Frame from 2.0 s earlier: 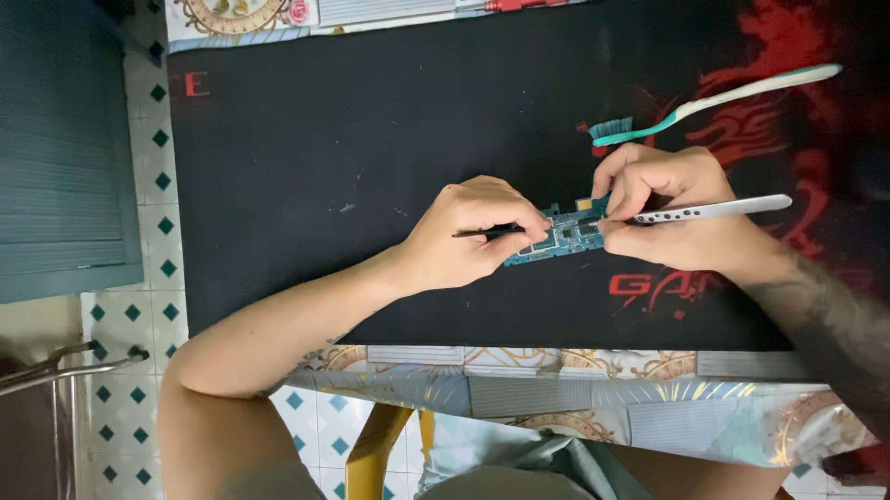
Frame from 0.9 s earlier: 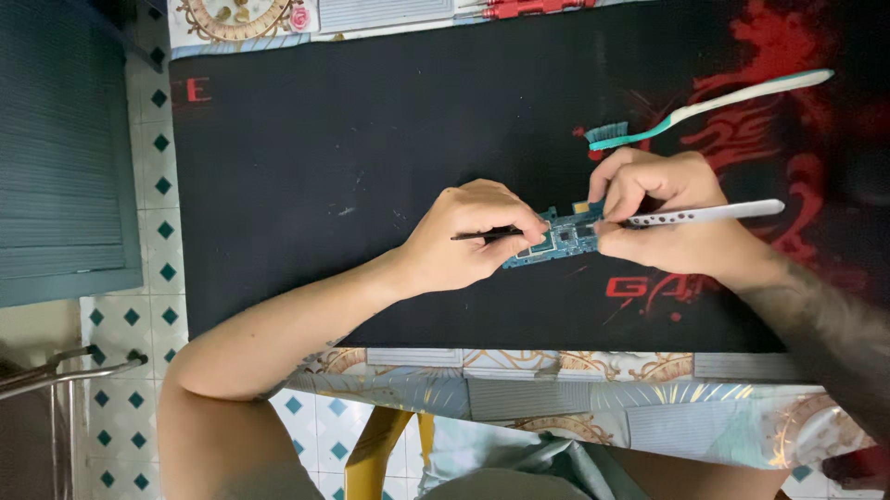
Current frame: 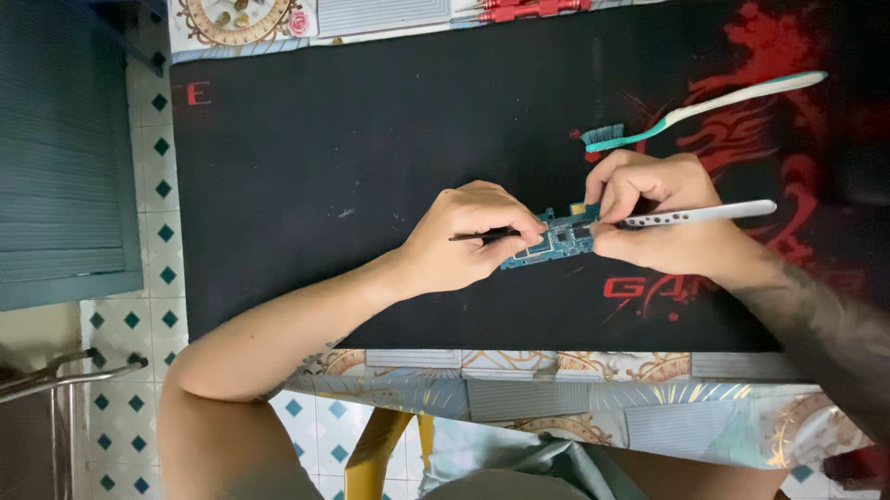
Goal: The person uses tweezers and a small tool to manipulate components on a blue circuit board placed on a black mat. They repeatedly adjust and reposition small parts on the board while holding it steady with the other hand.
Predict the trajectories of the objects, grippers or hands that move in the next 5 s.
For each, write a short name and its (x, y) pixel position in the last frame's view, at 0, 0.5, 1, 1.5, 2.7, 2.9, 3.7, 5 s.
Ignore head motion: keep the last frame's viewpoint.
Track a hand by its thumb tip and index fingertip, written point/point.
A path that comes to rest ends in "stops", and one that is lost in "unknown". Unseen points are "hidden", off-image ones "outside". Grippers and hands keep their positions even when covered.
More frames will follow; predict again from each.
silver perforated tweezers: (676, 217) (677, 215) (671, 222) (672, 226) (696, 188) (688, 189) (691, 215) (604, 244)
black tweezers: (498, 235) (498, 234) (496, 235) (496, 237) (487, 241) (489, 244) (508, 241) (466, 193)
left hand: (536, 239)/(536, 241) (535, 239)/(536, 242) (537, 237)/(534, 243) (536, 240)/(535, 243) (535, 241)/(535, 241) (539, 241)/(540, 241) (553, 245)/(553, 242) (516, 191)/(509, 171)
right hand: (583, 235)/(619, 232) (584, 235)/(614, 231) (583, 244)/(609, 237) (583, 248)/(609, 242) (610, 207)/(626, 195) (609, 209)/(619, 197) (596, 242)/(628, 240) (556, 275)/(547, 235)

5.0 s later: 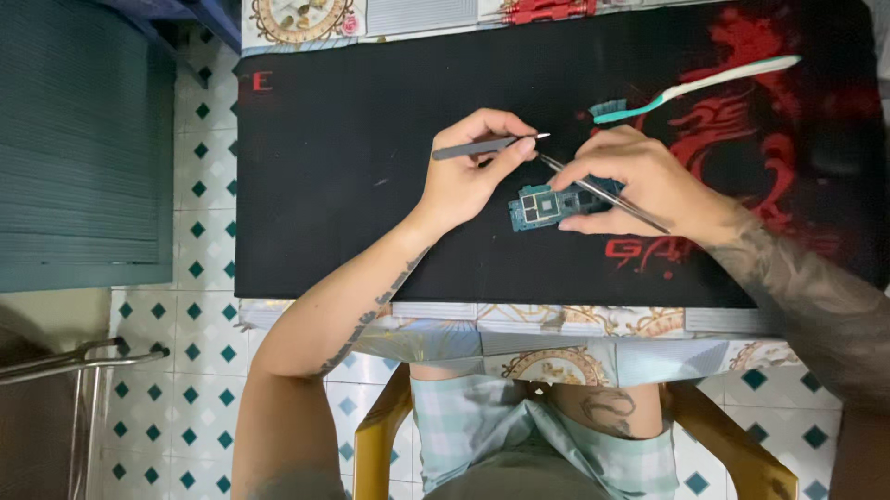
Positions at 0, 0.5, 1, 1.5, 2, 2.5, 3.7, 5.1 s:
blue circuit board: (565, 204) (574, 184) stops
silver perforated tweezers: (605, 194) (637, 151) (653, 151) (621, 139) (676, 166) (670, 169) stops
black tweezers: (488, 146) (511, 163) (528, 170) (521, 174) stops
left hand: (530, 144)/(524, 127) (556, 168)/(552, 154) (567, 178)/(568, 175) (567, 182)/(558, 180) (565, 182)/(557, 183) (563, 176)/(554, 181) (555, 182)/(557, 183) (552, 184)/(557, 183)
right hand: (563, 225)/(556, 187) (582, 149)/(583, 148) (606, 128)/(595, 130) (589, 133)/(592, 122) (600, 146)/(601, 161) (591, 190)/(622, 183) (594, 193)/(611, 188) (595, 189)/(611, 186)

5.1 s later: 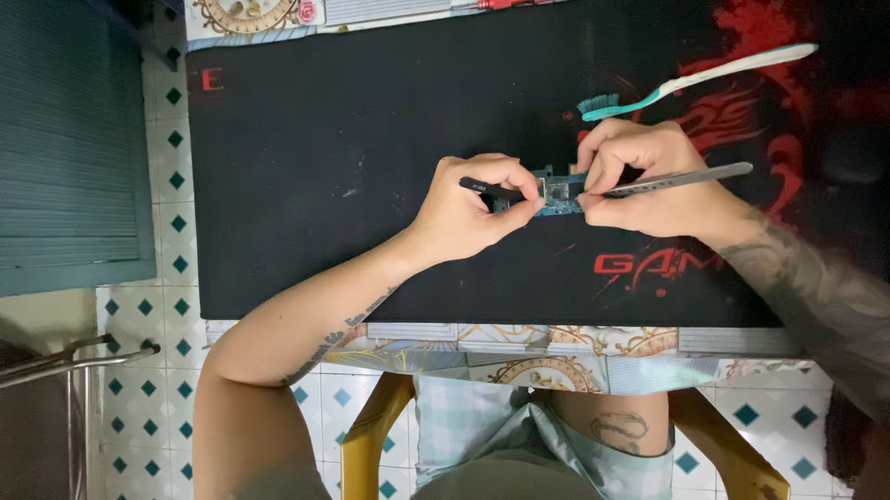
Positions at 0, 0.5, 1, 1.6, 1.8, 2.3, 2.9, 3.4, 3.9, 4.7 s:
silver perforated tweezers: (662, 182) (661, 184) (661, 186) (665, 185) (666, 182) (661, 188) (687, 162) (664, 154) stops
black tweezers: (499, 192) (499, 191) (499, 192) (499, 192) (498, 192) (498, 191) (498, 193) (491, 179) stops
left hand: (534, 200)/(539, 201) (536, 202)/(538, 203) (534, 202)/(539, 204) (534, 201)/(539, 203) (534, 202)/(538, 203) (536, 203)/(537, 203) (539, 203)/(538, 204) (520, 176)/(530, 176) (520, 175)/(530, 175) (520, 184)/(523, 167)
right hand: (582, 202)/(600, 200) (582, 198)/(600, 198) (583, 202)/(601, 202) (584, 205)/(603, 201) (587, 205)/(605, 200) (580, 205)/(599, 203) (589, 185)/(608, 176) (594, 133)/(582, 142) (599, 141)/(585, 158) (599, 130)/(584, 138)

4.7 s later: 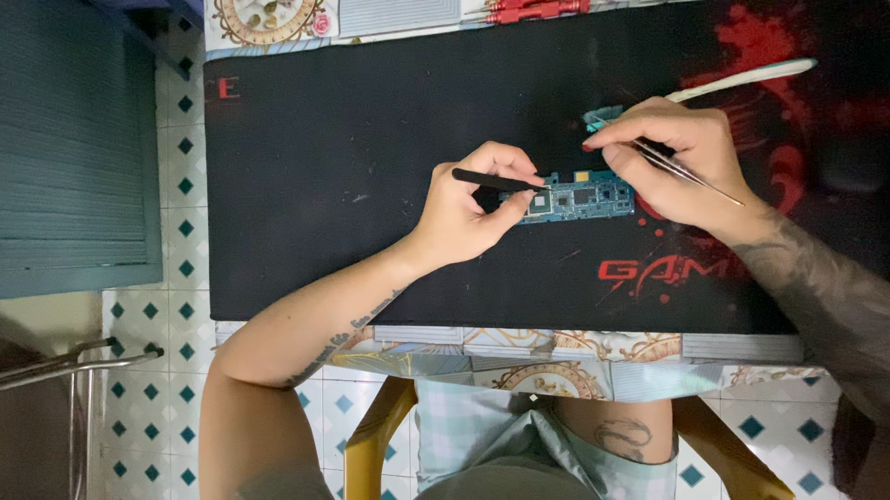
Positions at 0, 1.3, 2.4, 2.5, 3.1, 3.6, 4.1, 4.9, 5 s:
blue circuit board: (569, 200) (569, 200) (569, 200) (569, 200) (569, 200) (569, 200) (557, 199) (538, 209) (537, 210)
silver perforated tweezers: (669, 164) (684, 136) (648, 150) (649, 149) (625, 156) (660, 127) (665, 198) (611, 214) (618, 209)
white and teal toothbrush: (701, 90) (675, 49) (698, 95) (699, 96) (699, 97) (689, 93) (688, 97) (686, 96) (679, 85)
left hand: (527, 191)/(530, 174) (536, 187)/(537, 181) (537, 190)/(537, 185) (537, 191)/(538, 185) (540, 192)/(537, 185) (537, 195)/(539, 186) (536, 190)/(536, 184) (533, 185)/(538, 177) (533, 188)/(536, 192)
right hand: (604, 139)/(590, 147) (633, 107)/(613, 104) (600, 142)/(602, 133) (599, 144)/(604, 132) (609, 138)/(593, 138) (630, 140)/(610, 119) (601, 216)/(603, 183) (581, 226)/(582, 185) (584, 213)/(587, 174)

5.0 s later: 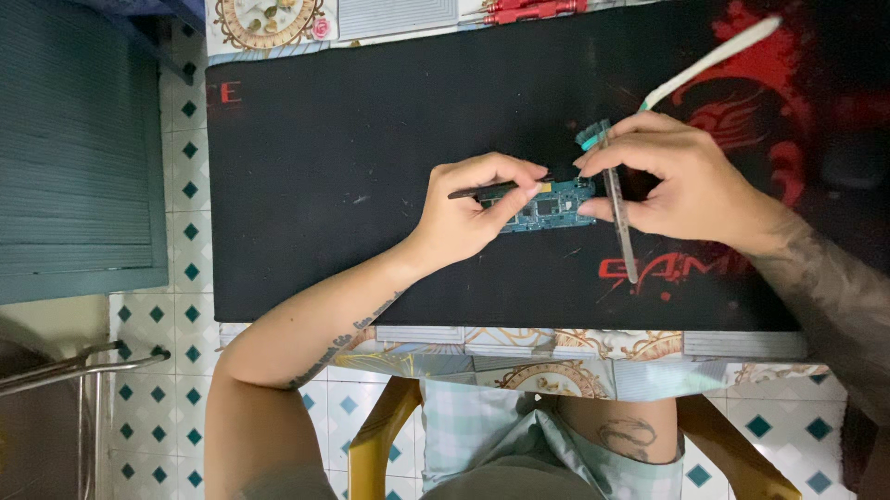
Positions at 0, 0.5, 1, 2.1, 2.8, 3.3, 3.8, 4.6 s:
silver perforated tweezers: (617, 207) (625, 207) (634, 208) (666, 192) (673, 200) (688, 181) (679, 179) (689, 179)
black tweezers: (498, 187) (504, 192) (502, 206) (505, 201) (507, 195) (512, 196) (521, 205) (537, 223)
left hand: (532, 187)/(534, 191) (540, 198)/(545, 194) (540, 203)/(547, 200) (537, 200)/(544, 203) (549, 208)/(541, 200) (550, 206)/(548, 200) (551, 210)/(558, 202) (564, 206)/(586, 211)
right hand: (583, 211)/(585, 172) (585, 211)/(585, 177) (589, 206)/(584, 178) (596, 163)/(592, 157) (603, 171)/(604, 169) (619, 166)/(593, 171) (597, 181)/(605, 183) (598, 194)/(612, 192)

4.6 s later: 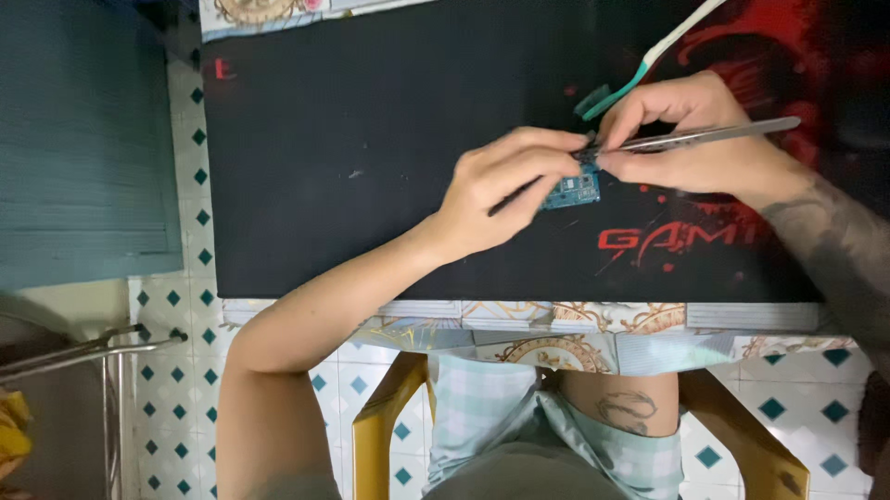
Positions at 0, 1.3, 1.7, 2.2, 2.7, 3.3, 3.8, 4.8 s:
silver perforated tweezers: (691, 137) (713, 128) (701, 127) (702, 124) (715, 130) (706, 140) (706, 142) (700, 145)
left hand: (557, 167)/(579, 171) (562, 180)/(561, 183) (562, 179)/(558, 184) (566, 173)/(557, 182) stops
right hand: (596, 158)/(610, 155) (611, 157)/(622, 146) (613, 148)/(625, 139) (619, 155)/(641, 139) (624, 168)/(657, 166) (623, 179)/(646, 174) (625, 180)/(641, 173) (626, 182)/(639, 177)

